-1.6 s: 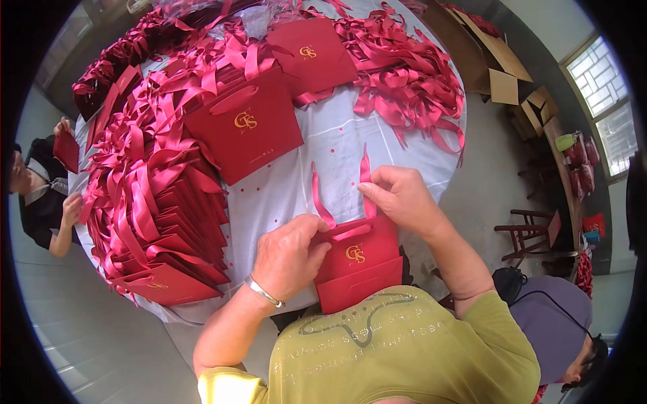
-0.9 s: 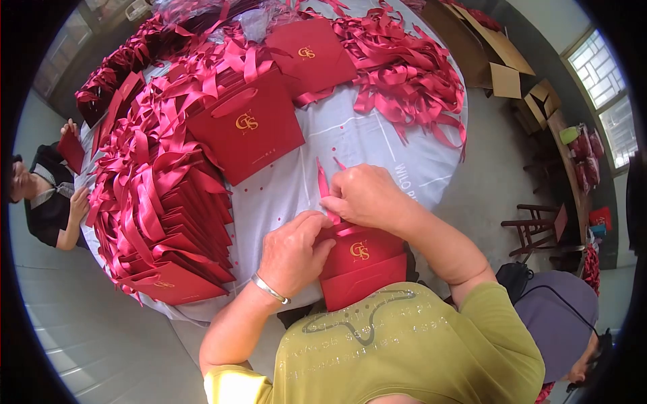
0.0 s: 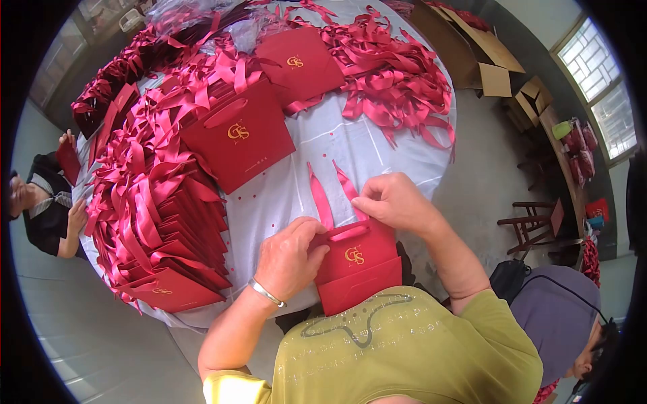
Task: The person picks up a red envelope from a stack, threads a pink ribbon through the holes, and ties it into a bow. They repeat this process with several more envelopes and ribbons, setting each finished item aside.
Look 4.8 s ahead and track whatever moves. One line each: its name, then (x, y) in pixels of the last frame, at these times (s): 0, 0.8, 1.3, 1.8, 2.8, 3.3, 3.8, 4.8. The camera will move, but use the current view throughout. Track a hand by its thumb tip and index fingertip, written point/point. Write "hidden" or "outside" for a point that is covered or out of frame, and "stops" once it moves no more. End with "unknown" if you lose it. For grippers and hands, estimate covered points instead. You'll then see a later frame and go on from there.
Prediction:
red paper gift bag with gold logo: (357, 266) (367, 266) (356, 234) (348, 228) (314, 249) (314, 249) (328, 235) (344, 223)
pink satin ribbon: (348, 233) (350, 228) (339, 177) (334, 171) (321, 178) (321, 178) (326, 173) (330, 171)
pink satin ribbon: hidden hidden hidden (394, 126) (302, 225) (281, 217) (392, 179) (358, 212)
left hand: (323, 249)/(320, 234) (319, 239)/(311, 231) (283, 203)/(289, 203) (302, 221)/(283, 203) (271, 197)/(289, 202) (281, 201)/(297, 201) (316, 227)/(304, 205) (324, 200)/(322, 189)
right hand: (356, 202)/(368, 204) (411, 263)/(408, 258) (333, 281)/(325, 270) (394, 134)/(393, 126) (352, 243)/(364, 237) (294, 227)/(280, 206) (423, 124)/(421, 118) (362, 220)/(360, 211)

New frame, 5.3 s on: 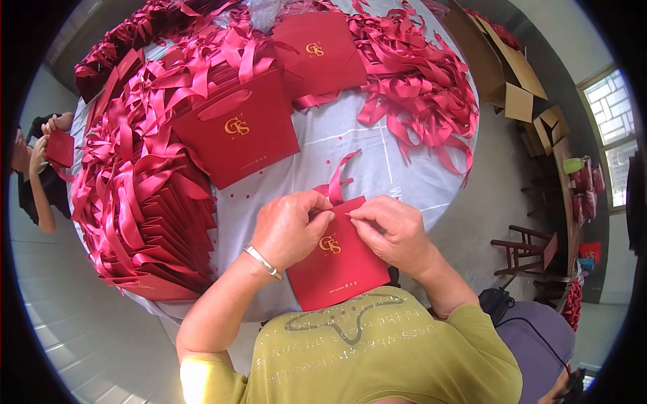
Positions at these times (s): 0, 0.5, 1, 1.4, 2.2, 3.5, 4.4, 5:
red paper gift bag with gold logo: (335, 256) (336, 262) (342, 272) (346, 277) (347, 281) (349, 285) (342, 289) (347, 276)
pink satin ribbon: (334, 186) (335, 187) (326, 194) (314, 198) (327, 194) (326, 196) (325, 194) (329, 190)
pink satin ribbon: (351, 216) (345, 207) (372, 237) (371, 243) (365, 239) (365, 250) (365, 243) (375, 242)
left hand: (328, 215)/(324, 207) (331, 218)/(326, 213) (340, 229)/(333, 224) (340, 230)/(335, 224) (347, 230)/(340, 224) (349, 232)/(342, 228) (333, 227)/(334, 212) (318, 230)/(328, 225)
right hand: (357, 222)/(359, 215) (350, 224)/(352, 219) (354, 210)/(347, 201) (345, 220)/(335, 217) (368, 137)/(370, 133) (384, 265)/(398, 256) (379, 248)/(384, 236) (365, 228)/(364, 220)

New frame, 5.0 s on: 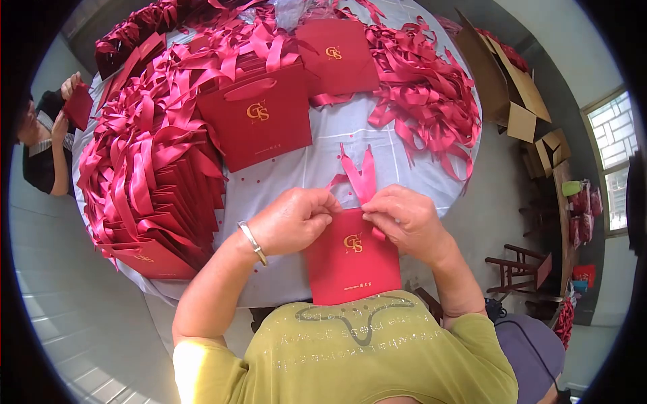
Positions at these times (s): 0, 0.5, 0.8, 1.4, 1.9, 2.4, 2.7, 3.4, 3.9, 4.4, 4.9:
pink satin ribbon: (378, 231) (365, 186) (363, 188) (363, 190) (347, 219) (376, 224) (381, 222) (368, 220) (360, 236) (351, 233) (363, 190)
left hand: (325, 217)/(334, 214) (320, 210)/(328, 212) (317, 211)/(327, 214) (320, 214)/(328, 215) (330, 229)/(329, 219) (343, 237)/(346, 227) (344, 237)/(353, 225) (339, 232)/(346, 221) (334, 232)/(339, 223) (333, 224)/(342, 216) (327, 222)/(330, 215)
right hand: (369, 217)/(370, 209) (369, 216)/(361, 197) (345, 227)/(349, 221) (340, 228)/(339, 224) (341, 220)/(344, 212) (344, 227)/(332, 215) (340, 227)/(328, 215) (386, 224)/(384, 208) (384, 240)/(370, 224) (348, 240)/(357, 225) (347, 230)/(352, 224)

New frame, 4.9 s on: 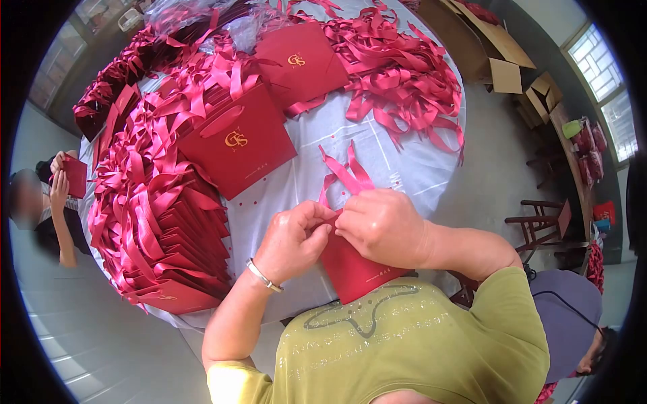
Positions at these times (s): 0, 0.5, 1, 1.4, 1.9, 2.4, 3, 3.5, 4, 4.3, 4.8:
red paper gift bag with gold logo: (362, 254) (369, 251) (369, 253) (375, 257) (376, 257) (253, 125) (239, 159) stops
pink satin ribbon: (330, 181) (333, 182) (337, 184) (340, 185) (342, 186) (226, 56) hidden hidden hidden hidden hidden
pink satin ribbon: (354, 187) (371, 246) (374, 245) (367, 229) (372, 228) (249, 84) (225, 138) stops
red paper gift bag with gold logo: (299, 65) (299, 65) (299, 65) (299, 65) (299, 65) (299, 65) (299, 65) (297, 62) (323, 53) (368, 114) (331, 232)
left hand: (326, 226)/(327, 219) (338, 232)/(328, 224) (338, 237)/(325, 228) (346, 240)/(335, 234) (348, 234)/(333, 220) (191, 192)/(187, 174) (273, 175)/(262, 162) (289, 186)/(274, 165) (292, 186)/(281, 167) (278, 191)/(271, 172) (309, 209)/(294, 187)
right hand: (345, 230)/(348, 223) (336, 215)/(329, 209) (329, 213)/(322, 198) (315, 157)/(319, 145) (395, 215)/(397, 210) (296, 79)/(292, 73) (331, 117)/(332, 99) (317, 88)/(340, 62) (350, 43)/(361, 43) (412, 106)/(418, 105) (355, 218)/(365, 211)

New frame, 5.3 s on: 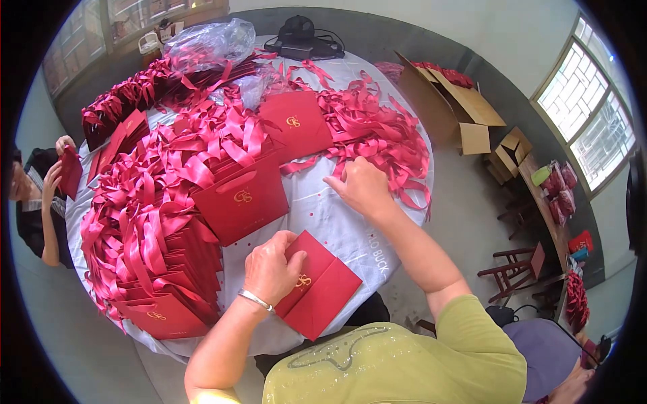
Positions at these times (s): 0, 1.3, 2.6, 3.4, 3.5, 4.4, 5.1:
red paper gift bag with gold logo: (311, 285) (313, 293) (317, 297) (316, 297) (316, 297) (317, 303) (329, 305)
pink satin ribbon: (362, 164) (359, 204) (361, 219) (361, 220) (361, 220) (353, 224) (356, 266)
left hand: (302, 253)/(291, 240) (303, 257)/(300, 249) (313, 266)/(322, 264) (309, 272)/(316, 269) (309, 271)/(317, 269) (309, 275)/(315, 269) (327, 283)/(320, 274)
right hand: (329, 182)/(347, 177) (329, 243)/(329, 238) (340, 260)/(338, 253) (338, 267)/(338, 262) (338, 266)/(337, 262) (325, 274)/(326, 268) (328, 277)/(319, 273)

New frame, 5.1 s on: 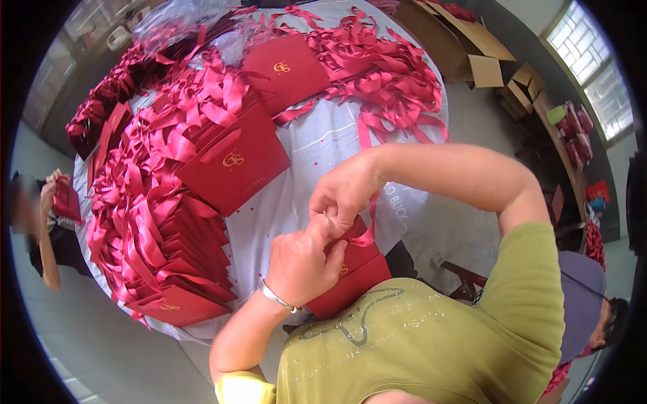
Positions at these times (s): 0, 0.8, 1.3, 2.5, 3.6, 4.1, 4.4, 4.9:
red paper gift bag with gold logo: (343, 271) (341, 267) (340, 266) (343, 265) (349, 261) (351, 262) stops
pink satin ribbon: (371, 220) (370, 212) (377, 223) (346, 221) (336, 209) (337, 208) (339, 207) (331, 202)
left hand: (339, 243)/(330, 235) (334, 233)/(322, 229) (334, 229)/(330, 222) (317, 241)/(326, 226) (313, 231)/(320, 236) (314, 231)/(321, 236) (310, 233)/(320, 237) (311, 236)/(318, 241)
right hand: (340, 236)/(331, 231) (356, 199)/(345, 182) (422, 219)/(421, 211) (347, 219)/(336, 212) (341, 241)/(336, 234) (337, 243)/(335, 238) (337, 243)/(338, 242) (327, 238)/(330, 233)

